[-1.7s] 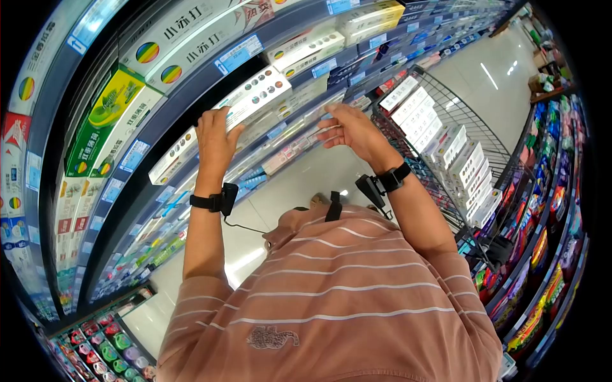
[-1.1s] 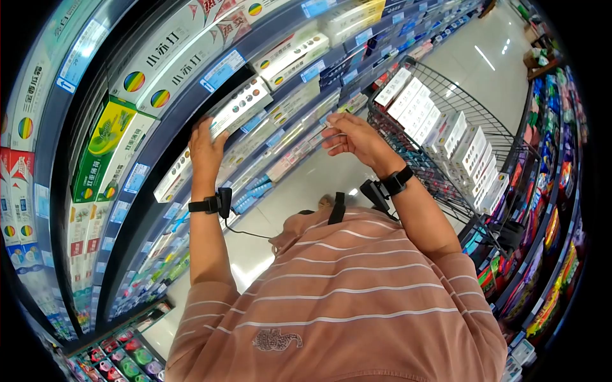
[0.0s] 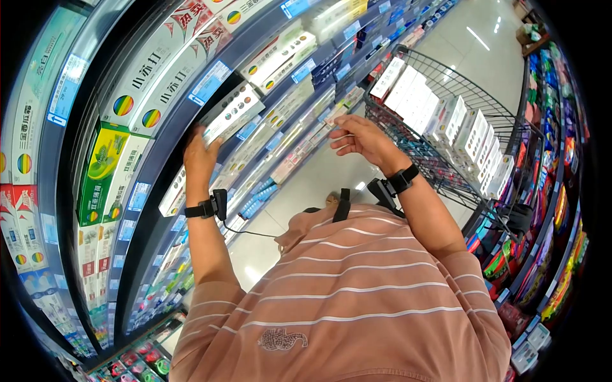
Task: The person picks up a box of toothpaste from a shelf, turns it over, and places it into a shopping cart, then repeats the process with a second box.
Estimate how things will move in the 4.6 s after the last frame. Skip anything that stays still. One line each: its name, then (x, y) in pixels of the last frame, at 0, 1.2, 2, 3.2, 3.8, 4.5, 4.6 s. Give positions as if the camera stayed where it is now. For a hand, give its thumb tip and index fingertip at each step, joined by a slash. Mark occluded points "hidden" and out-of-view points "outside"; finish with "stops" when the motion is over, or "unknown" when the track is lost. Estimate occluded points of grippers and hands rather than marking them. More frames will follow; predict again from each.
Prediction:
white Natural toothpaste box: (500, 177) (500, 177) (500, 177) (500, 177) (500, 173) (528, 162) (527, 158)
left hand: (219, 138)/(204, 128) (235, 130)/(210, 106) (240, 119)/(219, 102) (448, 140)/(444, 127) (454, 145)/(449, 135) (457, 142)/(450, 135) (457, 139)/(450, 132)
right hand: (341, 119)/(336, 123) (330, 128)/(326, 133) (372, 113)/(362, 116) (516, 184)/(510, 183) (502, 183)/(508, 186) (541, 181)/(536, 174) (540, 179)/(535, 172)

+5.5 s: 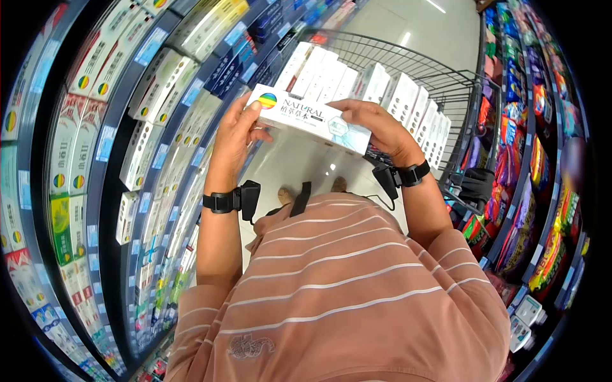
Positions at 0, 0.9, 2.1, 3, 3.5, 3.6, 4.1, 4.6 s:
white Natural toothpaste box: (309, 120) (226, 132) (200, 150) (151, 167) (135, 160) (139, 158) (140, 158) (130, 166)
left hand: (257, 102)/(261, 94) (191, 166)/(184, 143) (168, 180)/(170, 168) (135, 198)/(130, 188) (123, 189)/(114, 183) (124, 189)/(114, 183) (122, 186)/(113, 182) (123, 196)/(115, 195)
right hand: (346, 113)/(327, 111) (265, 121)/(252, 102) (223, 127)/(220, 122) (164, 148)/(165, 134) (146, 143)/(152, 133) (153, 142)/(159, 133) (173, 131)/(175, 129) (181, 105)/(183, 105)

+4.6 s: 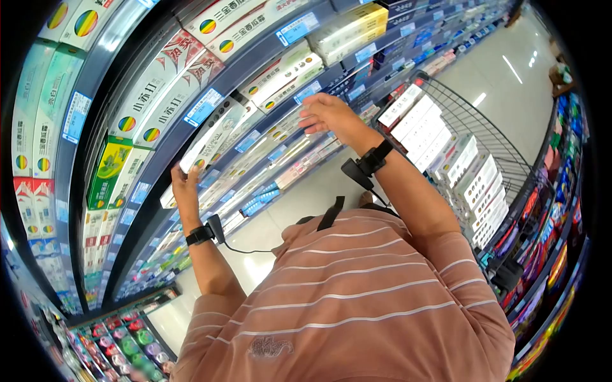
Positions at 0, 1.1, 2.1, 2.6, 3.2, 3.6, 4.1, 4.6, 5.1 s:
white Natural toothpaste box: (212, 138) (193, 155) stops
white and pale green toothpaste box: (282, 76) (282, 76) (296, 83) (308, 94) (310, 91) (312, 93) (313, 95) (311, 96) (310, 100)
left hand: (194, 167)/(183, 161) (252, 97)/(228, 91) (267, 111)/(256, 96) (249, 61)/(233, 50) (230, 60)/(217, 53) (228, 61)/(215, 54) (223, 64)/(210, 58) (219, 71)/(207, 67) (216, 89)/(205, 83)
right hand: (306, 106)/(303, 105) (331, 87)/(326, 87) (339, 74)/(328, 73) (343, 72)/(335, 74) (347, 69)/(338, 75) (347, 70)/(340, 77) stops

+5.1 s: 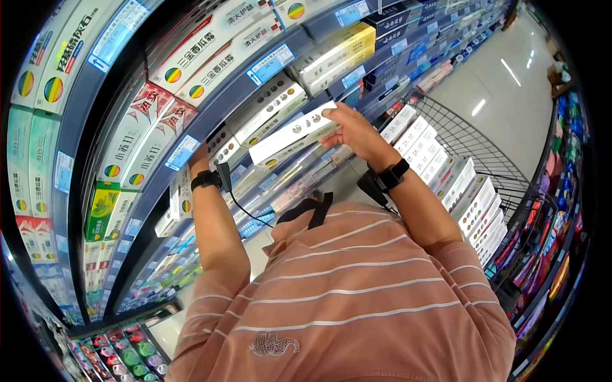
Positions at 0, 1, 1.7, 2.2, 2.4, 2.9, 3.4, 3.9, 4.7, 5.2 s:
white Natural toothpaste box: (222, 149) (222, 149) (222, 149) (222, 149) (222, 149) (222, 149) (222, 149) (222, 149) (222, 149) (191, 184)
white Natural toothpaste box: (181, 194) (181, 194) (181, 194) (181, 194) (181, 194) (181, 194) (181, 194) (176, 194) (191, 200) (225, 191)
white and pale green toothpaste box: (294, 135) (278, 118) (264, 114) (270, 105) stops
left hand: (202, 122)/(191, 116) (222, 126)/(214, 120) (240, 134)/(222, 131) (245, 116)/(225, 111) (233, 110)/(224, 108) (237, 110)/(226, 109) (230, 116)/(223, 118) (183, 196)/(163, 196) (185, 202)/(192, 200) (201, 189)/(185, 168)
right hand: (329, 111)/(321, 115) (313, 96)/(304, 105) (284, 86)/(289, 97) (305, 103)/(303, 103) (311, 109)/(310, 109) (315, 112)/(313, 113) (317, 119)/(314, 121) (298, 156)/(296, 159) (186, 199)/(194, 198) (221, 202)/(227, 190)

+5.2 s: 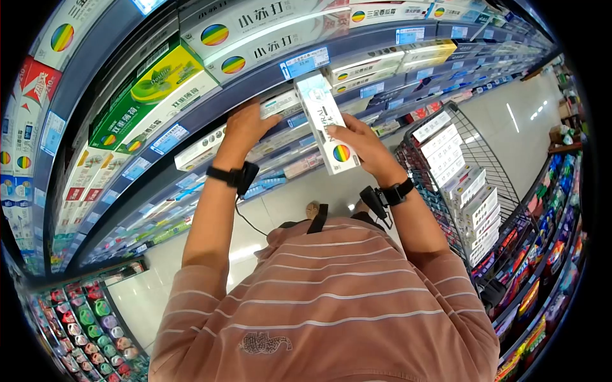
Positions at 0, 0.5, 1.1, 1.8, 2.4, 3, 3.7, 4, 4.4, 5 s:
white Natural toothpaste box: (275, 105) (261, 103) (227, 117) stops
white Natural toothpaste box: (325, 122) (329, 131) (296, 94) hidden hidden hidden (306, 93) (294, 92) (293, 120) (303, 130)
left hand: (277, 117)/(257, 90) (257, 115)/(246, 93) (297, 91)/(298, 106) (307, 64)/(302, 71) (315, 62)/(311, 67) (318, 60)/(306, 63) (319, 70)/(302, 54) (297, 74)/(285, 61) (287, 131)/(285, 120) (306, 153)/(290, 128)
right hand: (331, 129)/(323, 123) (337, 139)/(330, 131) (296, 104)/(305, 86) (360, 139)/(365, 126) (371, 140)/(375, 130) (367, 145)/(371, 136) (367, 148)/(368, 140) (360, 144)/(359, 137) (319, 120)/(317, 108) (309, 133)/(307, 118)

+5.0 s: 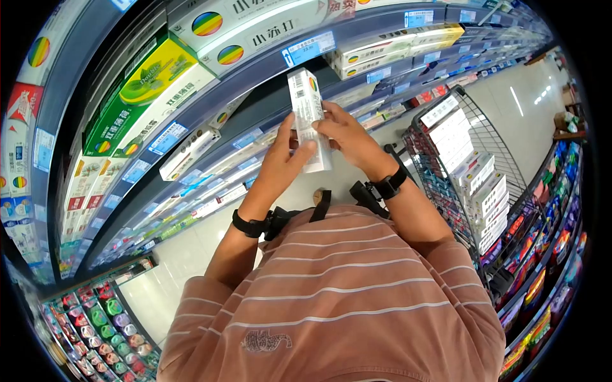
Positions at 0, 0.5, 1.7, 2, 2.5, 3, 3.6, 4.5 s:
white Natural toothpaste box: (226, 113) hidden (307, 77) (303, 86) stops
white Natural toothpaste box: (310, 119) (335, 129) (377, 147) (402, 141) (446, 142) (458, 148) (449, 136) (433, 147)
left hand: (314, 145)/(296, 118) (251, 93)/(234, 77) (305, 100)/(277, 67) (378, 116)/(366, 107) (435, 123)/(433, 120) (435, 126)/(435, 121) (417, 128)/(418, 122) (400, 138)/(403, 139)
right hand: (316, 123)/(313, 107) (348, 128)/(331, 119) (392, 150)/(371, 135) (417, 146)/(402, 124) (470, 170)/(459, 156) (487, 167)/(474, 156) (484, 140)/(470, 136) (469, 146)/(452, 148)

